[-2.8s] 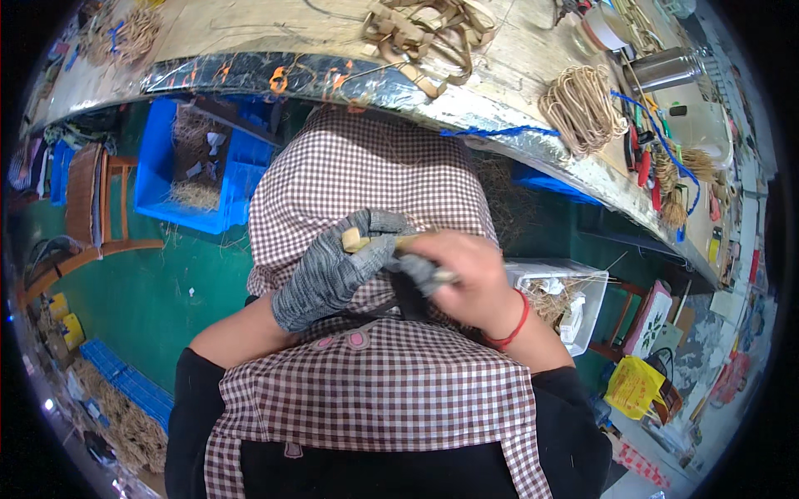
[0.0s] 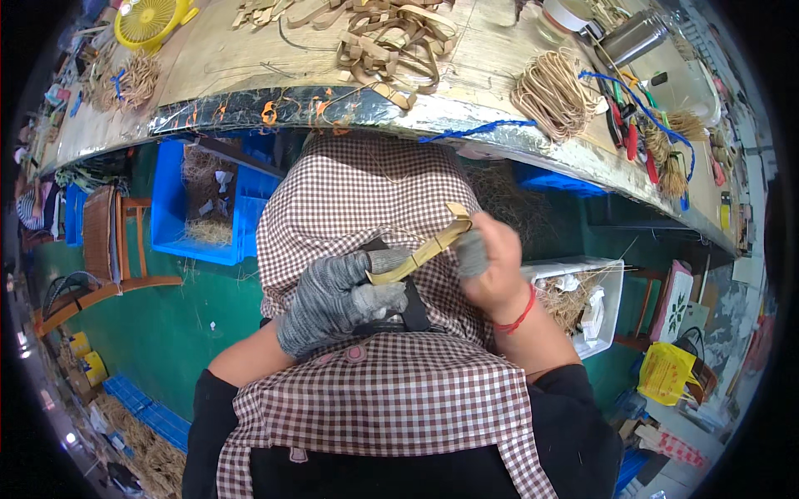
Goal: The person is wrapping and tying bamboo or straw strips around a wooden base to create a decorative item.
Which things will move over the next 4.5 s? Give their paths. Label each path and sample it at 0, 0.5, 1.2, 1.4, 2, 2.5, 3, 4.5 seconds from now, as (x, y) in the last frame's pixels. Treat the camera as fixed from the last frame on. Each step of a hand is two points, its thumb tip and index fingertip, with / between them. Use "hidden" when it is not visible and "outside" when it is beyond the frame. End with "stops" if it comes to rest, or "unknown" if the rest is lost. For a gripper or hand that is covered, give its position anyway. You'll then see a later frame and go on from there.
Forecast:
curved bamboo strip: (422, 253) (408, 250) (373, 259) (373, 267) (365, 268) (370, 270) (376, 259) (375, 253)
metal-handled splitting knife: hidden hidden (451, 277) (451, 270) (430, 276) (419, 274) (434, 269) (428, 295)
left hand: (395, 298)/(402, 263) (404, 279)/(415, 260) (402, 284)/(406, 245) (408, 299)/(409, 266) (400, 297)/(412, 277) (397, 290)/(400, 270) (399, 295)/(397, 258) (379, 245)/(379, 225)
right hand: (445, 254)/(446, 245) (407, 300)/(415, 299) (411, 284)/(418, 265) (418, 286)/(419, 261) (411, 287)/(413, 260) (423, 284)/(412, 267) (428, 279)/(429, 263) (399, 302)/(411, 272)

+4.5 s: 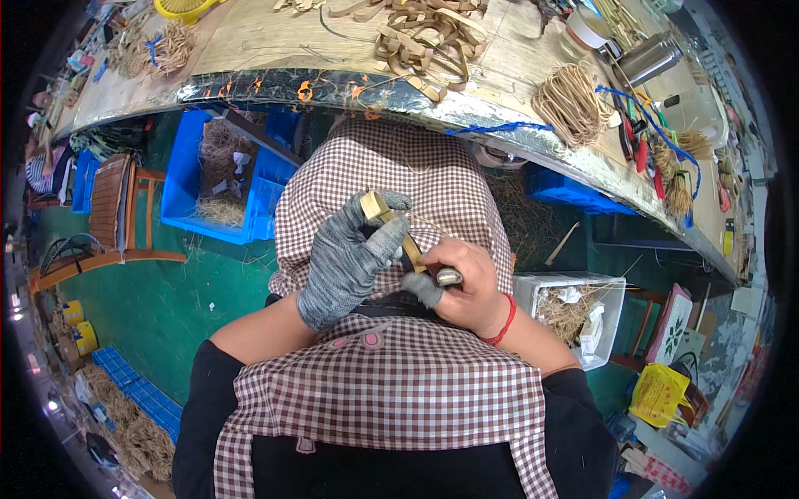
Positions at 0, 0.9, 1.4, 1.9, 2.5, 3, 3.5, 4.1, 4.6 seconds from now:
curved bamboo strip: (397, 232) (376, 265) (375, 273) (388, 261) (464, 258) (381, 219) (386, 228) (379, 231) (389, 237)
metal-handled splitting knife: (446, 277) (445, 264) (440, 265) hidden hidden (423, 306) (467, 267) (452, 279) (472, 271)
thin split bamboo strip: hidden hidden hidden hidden hidden hidden (439, 216) (413, 211) (413, 217)
left hand: (402, 224)/(403, 207) (417, 277)/(423, 256) (418, 292)/(421, 259) (415, 279)/(414, 260) (426, 293)/(436, 262) (393, 216)/(398, 202) (390, 225)/(395, 212) (392, 222)/(400, 216) (411, 254)/(421, 226)
right hand: (416, 281)/(431, 253) (427, 273)/(430, 240) (429, 272)/(424, 240) (435, 266)/(435, 240) (427, 277)/(428, 261) (407, 321)/(413, 305) (432, 272)/(437, 264) (434, 281)/(423, 262) (440, 277)/(438, 265)

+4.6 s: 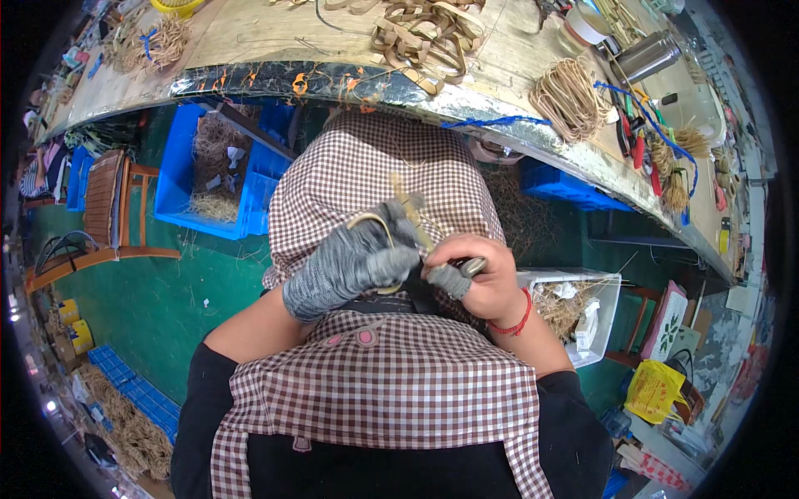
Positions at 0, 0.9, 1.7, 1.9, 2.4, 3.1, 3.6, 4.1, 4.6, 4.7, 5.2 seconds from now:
curved bamboo strip: (385, 232) (369, 261) (368, 262) (368, 263) (377, 267) (378, 256) (369, 247) (376, 264) (386, 234) (376, 225) (356, 210)
metal-handled splitting knife: (469, 267) (453, 269) (438, 269) (438, 270) (432, 269) hidden hidden hidden hidden hidden (448, 274)
thin split bamboo strip: (409, 212) (365, 254) (363, 254) (363, 254) (365, 259) hidden hidden hidden (425, 236) (410, 233) (394, 226)
left hand: (407, 249)/(417, 221) (415, 281)/(419, 264) (412, 278)/(417, 261) (411, 279)/(415, 262) (409, 279)/(411, 263) (405, 282)/(415, 267) (410, 263)/(412, 258) (415, 282)/(430, 273) (418, 286)/(439, 247) (406, 268)/(428, 237) (382, 234)/(401, 209)
right hand: (436, 273)/(435, 261) (426, 278)/(432, 244) (433, 273)/(425, 249) (435, 273)/(424, 250) (443, 280)/(428, 257) (425, 278)/(414, 254) (435, 273)/(431, 254) (426, 274)/(428, 260) (416, 295)/(415, 294) (411, 311)/(412, 305) (417, 277)/(416, 266)

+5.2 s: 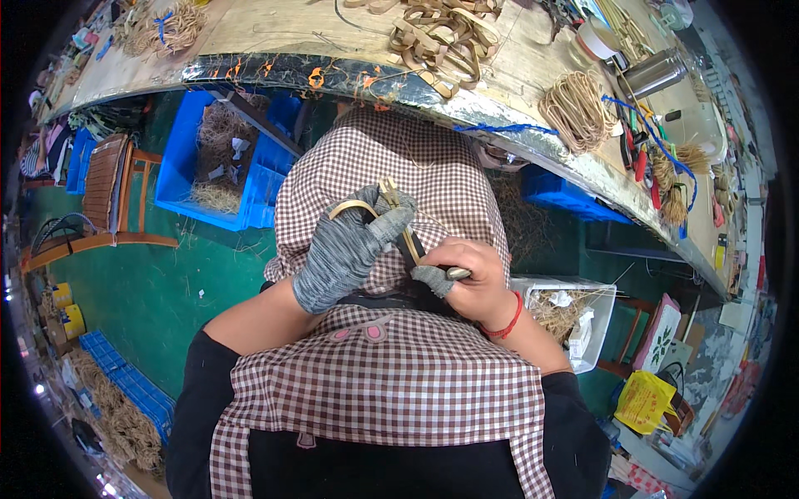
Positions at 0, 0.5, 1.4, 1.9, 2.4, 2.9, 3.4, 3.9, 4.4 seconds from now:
curved bamboo strip: (365, 207) (375, 232) (368, 264) (367, 266) (370, 268) (357, 259) (358, 280) (358, 279) (398, 234)
metal-handled splitting knife: (454, 273) (486, 259) (451, 269) (447, 269) (442, 263) hidden hidden hidden hidden
thin split bamboo strip: (402, 225) (397, 237) (389, 260) (386, 261) (394, 262) (405, 247) (441, 267) (451, 259) (395, 260)
left hand: (390, 232)/(409, 208) (423, 254)/(429, 215) (417, 274)/(427, 260) (421, 278)/(429, 265) (426, 282)/(434, 259) (412, 274)/(424, 254) (421, 287)/(432, 271) (428, 282)/(433, 272) (419, 265)/(427, 259)
right hand: (423, 276)/(423, 264) (459, 247)/(461, 237) (430, 271)/(444, 250) (432, 273)/(435, 252) (448, 267)/(437, 247) (437, 271)/(439, 248) (431, 275)/(431, 254) (430, 273)/(429, 254) (433, 263)/(434, 236)

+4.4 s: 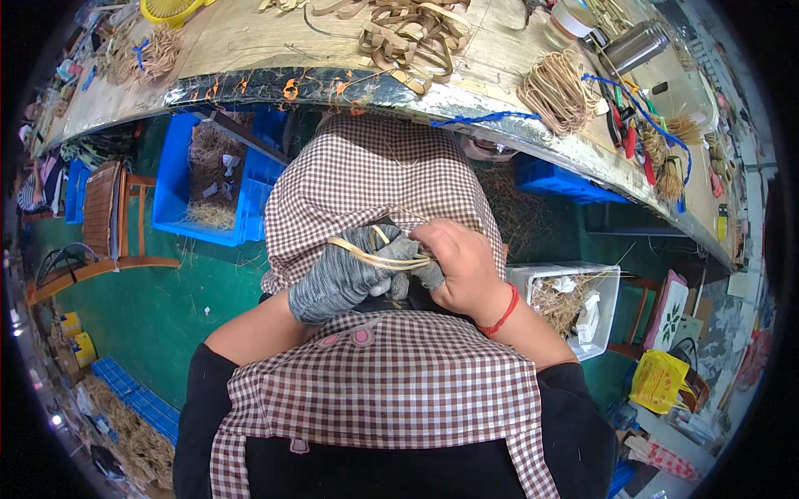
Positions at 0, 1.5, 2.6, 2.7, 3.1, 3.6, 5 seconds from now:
curved bamboo strip: (381, 236) (337, 214) (347, 269) (345, 275) (341, 280) stops
metal-handled splitting knife: hidden (464, 239) (454, 257) (453, 258) (435, 269) (432, 270) hidden
thin split bamboo strip: (381, 262) (349, 209) (369, 243) (371, 250) (364, 268) (364, 268) (439, 255)
left hand: (404, 265)/(414, 258) (375, 199)/(387, 189) (410, 271)/(419, 241) (404, 273)/(412, 251) (397, 279)/(413, 267) (395, 284)/(412, 272) (410, 271)/(426, 257)
right hand: (420, 261)/(418, 234) (432, 237)/(438, 221) (419, 255)/(416, 249) (420, 268)/(413, 247) (433, 275)/(420, 250) (431, 272)/(420, 255) (420, 262)/(425, 250)

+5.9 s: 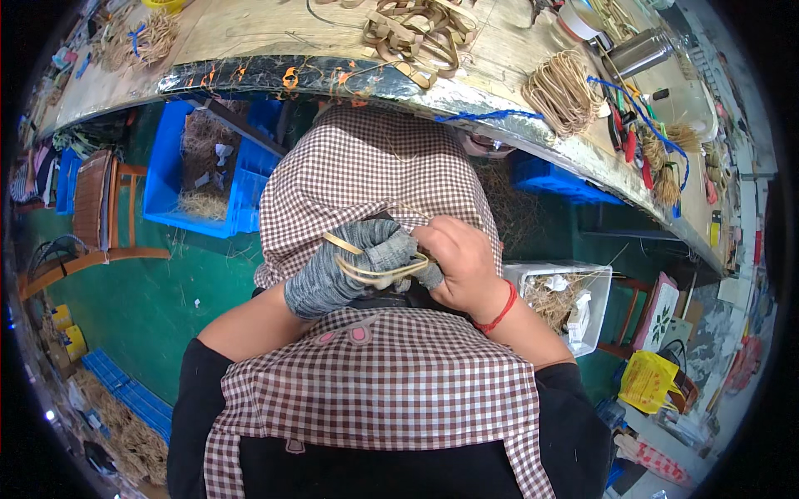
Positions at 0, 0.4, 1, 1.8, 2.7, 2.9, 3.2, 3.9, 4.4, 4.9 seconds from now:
curved bamboo strip: (343, 243) (341, 240) (336, 231) (351, 235) (364, 261) (365, 260) (366, 259) (367, 273) (388, 291) (367, 246)
metal-handled splitting knife: hidden (497, 209) (572, 136) (437, 240) (435, 262) (434, 262) (432, 261) (424, 268) hidden hidden
left hand: (407, 244)/(410, 262) (401, 233)/(405, 252) (396, 234)/(404, 236) (387, 229)/(405, 209) (404, 275)/(412, 258) (403, 274)/(412, 258) (400, 284)/(410, 260) (400, 290)/(408, 269) (390, 289)/(397, 272) (404, 268)/(403, 255)
right hand: (415, 260)/(416, 235) (466, 205)/(465, 193) (565, 145)/(566, 124) (407, 248)/(401, 236) (416, 267)/(425, 244) (415, 267)/(424, 245) (416, 267)/(424, 245) (425, 272)/(414, 251) (426, 281)/(416, 264) (416, 268)/(417, 248)

